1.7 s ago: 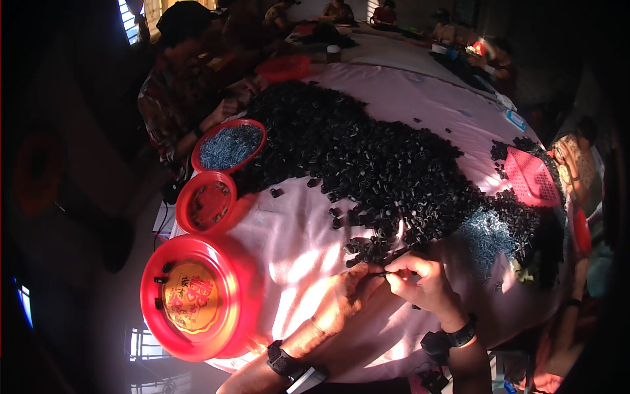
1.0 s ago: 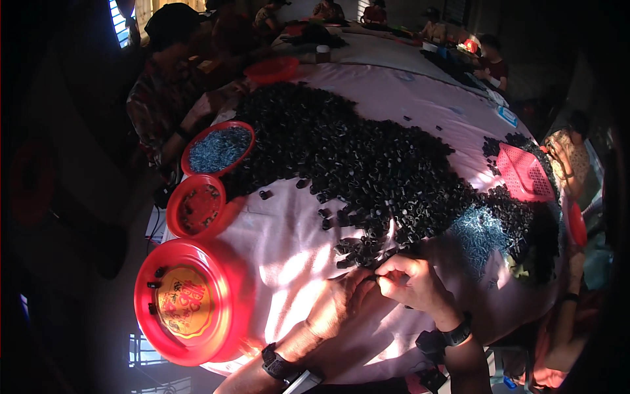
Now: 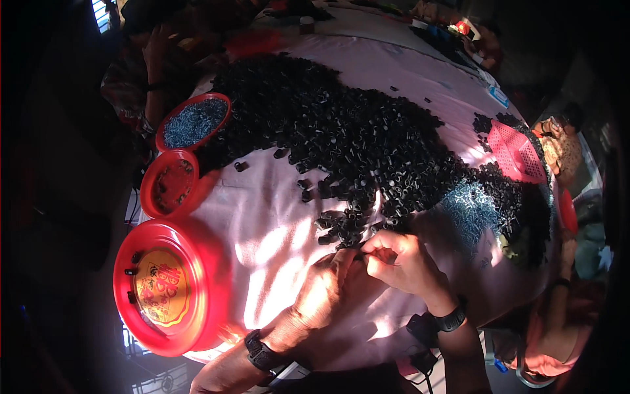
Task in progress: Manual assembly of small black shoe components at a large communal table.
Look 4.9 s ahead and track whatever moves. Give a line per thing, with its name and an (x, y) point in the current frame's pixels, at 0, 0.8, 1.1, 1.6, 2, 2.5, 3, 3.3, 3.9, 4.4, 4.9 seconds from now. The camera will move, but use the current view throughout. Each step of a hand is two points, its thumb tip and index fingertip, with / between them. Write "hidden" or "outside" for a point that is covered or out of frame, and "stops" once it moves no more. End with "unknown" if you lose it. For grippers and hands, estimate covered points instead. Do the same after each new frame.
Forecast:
black plastic buckle: (359, 256) (370, 246) (367, 247) (362, 248) (359, 249) (362, 247) (281, 246) (152, 266) hidden hidden hidden
left hand: (351, 268)/(355, 256) (368, 245)/(372, 255) (364, 244)/(374, 249) (353, 243)/(373, 255) (353, 248)/(373, 260) (346, 236)/(369, 254) (274, 259)/(288, 255) (143, 275)/(135, 263) (109, 310)/(111, 302) (119, 310)/(122, 309) (120, 303)/(111, 294)
right hand: (369, 260)/(367, 251) (375, 256)/(370, 236) (361, 261)/(362, 231) (360, 261)/(356, 233) (354, 265)/(356, 238) (361, 252)/(361, 232) (353, 285)/(358, 245) (347, 372)/(342, 350) outside (355, 364)/(360, 354) (392, 285)/(404, 279)

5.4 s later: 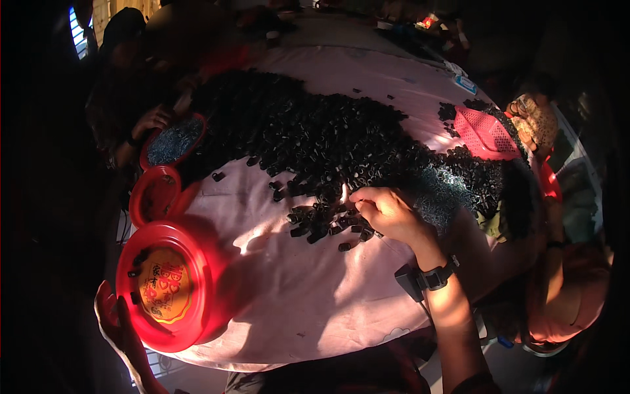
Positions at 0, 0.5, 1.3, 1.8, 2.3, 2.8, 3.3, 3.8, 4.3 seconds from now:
small black plastic insert: hidden hidden hidden (342, 239) (332, 229) (333, 229) (333, 233) (302, 216) (322, 230)
small metal spring: hidden hidden (407, 208) (396, 200) (336, 222) (339, 222) hidden hidden hidden
left hand: (122, 296)/(110, 281) (340, 261)/(349, 241) (345, 257)/(349, 237) (343, 245)/(348, 235) (322, 229)/(330, 223) (333, 234)/(336, 226) (335, 237)/(333, 228) (301, 219)/(300, 219) (325, 236)/(322, 231)
right hand: (372, 203)/(367, 197) (403, 208)/(405, 197) (412, 210)/(409, 205) (397, 205)/(400, 204) (341, 220)/(336, 214) (343, 219)/(342, 213) (343, 227)/(335, 219) (367, 215)/(364, 212) (356, 232)/(352, 222)

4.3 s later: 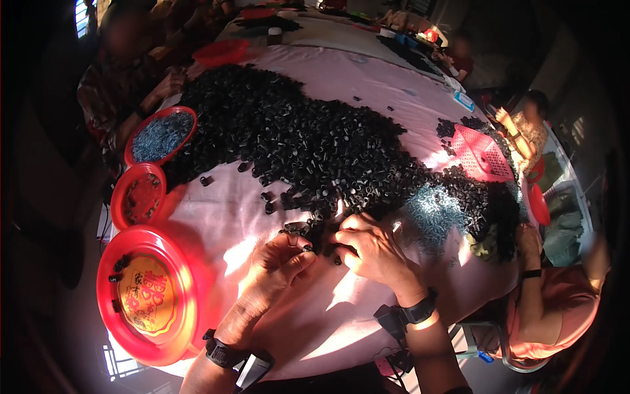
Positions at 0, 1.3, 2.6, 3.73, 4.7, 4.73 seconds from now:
left hand: (311, 254)/(308, 249) (316, 263)/(313, 252) (311, 250)/(318, 256) (311, 252)/(325, 256) (309, 246)/(325, 250) (306, 244)/(323, 249)
right hand: (342, 250)/(338, 240) (327, 253)/(325, 247) (313, 264)/(312, 239) (318, 265)/(316, 238) (320, 259)/(321, 237) (319, 259)/(322, 237)

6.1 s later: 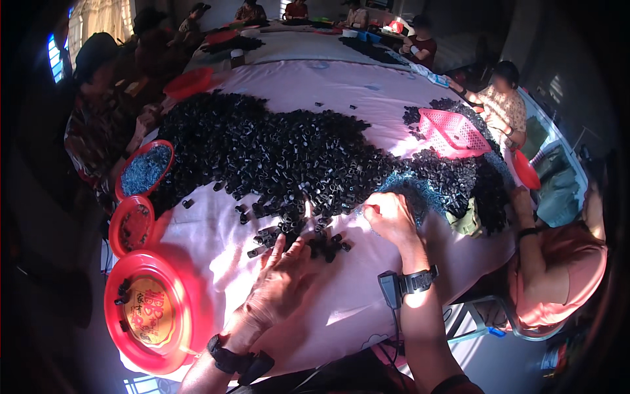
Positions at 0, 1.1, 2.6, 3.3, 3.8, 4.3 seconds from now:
small black plastic insert: hidden (271, 262) (295, 256) (297, 255) (291, 251) (300, 263)
small metal spring: hidden (337, 223) (294, 251) (293, 250) hidden hidden
left hand: (307, 274)/(307, 249) (267, 263)/(270, 250) (290, 263)/(295, 242) (291, 262)/(293, 243) (286, 258)/(292, 247) (296, 268)/(301, 264)
right hand: (367, 208)/(366, 207) (348, 223)/(341, 221) (306, 249)/(293, 243) (306, 249)/(296, 242) (312, 244)/(306, 228) (324, 232)/(322, 224)

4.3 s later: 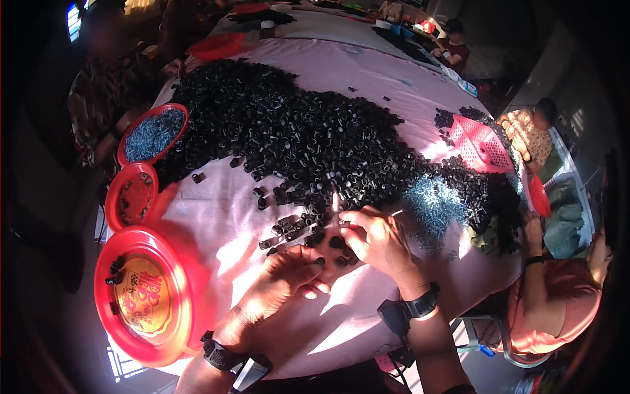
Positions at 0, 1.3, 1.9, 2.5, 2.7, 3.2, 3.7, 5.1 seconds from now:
small black plastic insert: (320, 262) (313, 252) (312, 252) (314, 255) hidden hidden hidden hidden
black plastic buckle shell: (345, 226) (322, 246) (318, 251) (318, 255) (318, 257) (313, 250) hidden hidden
left hand: (316, 267)/(320, 262) (311, 257)/(316, 251) (313, 257)/(315, 251) (315, 264)/(312, 255) (316, 262)/(312, 258) (314, 255)/(316, 251) (310, 250)/(321, 256) (313, 250)/(331, 262)
right hand: (348, 229)/(347, 221) (325, 252)/(321, 240) (327, 249)/(318, 238) (326, 255)/(326, 249) (328, 255)/(328, 250) (324, 260)/(315, 241) (315, 265)/(309, 235) (324, 264)/(317, 240)

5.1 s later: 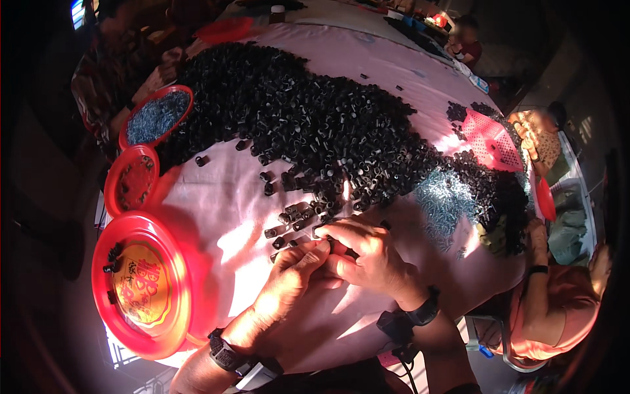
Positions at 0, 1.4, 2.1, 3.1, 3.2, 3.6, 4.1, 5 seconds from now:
small black plastic insert: hidden hidden hidden (302, 235) (315, 231) (321, 238) (326, 238) (327, 240)
small metal spring: hidden hidden hidden (340, 221) (334, 230) (327, 236) (330, 235) (332, 236)
left hand: (322, 241)/(340, 254) (313, 241)/(335, 248) (238, 244)/(258, 235) (310, 239)/(306, 229) (310, 237)/(311, 228) (309, 238)/(325, 232) (316, 242)/(328, 231) (316, 242)/(326, 234)
right hand: (332, 255)/(326, 230) (331, 249)/(332, 211) (393, 203)/(391, 208) (347, 229)/(345, 220) (342, 234)/(336, 225) (334, 241)/(330, 228) (338, 235)/(334, 227) (342, 242)/(337, 230)

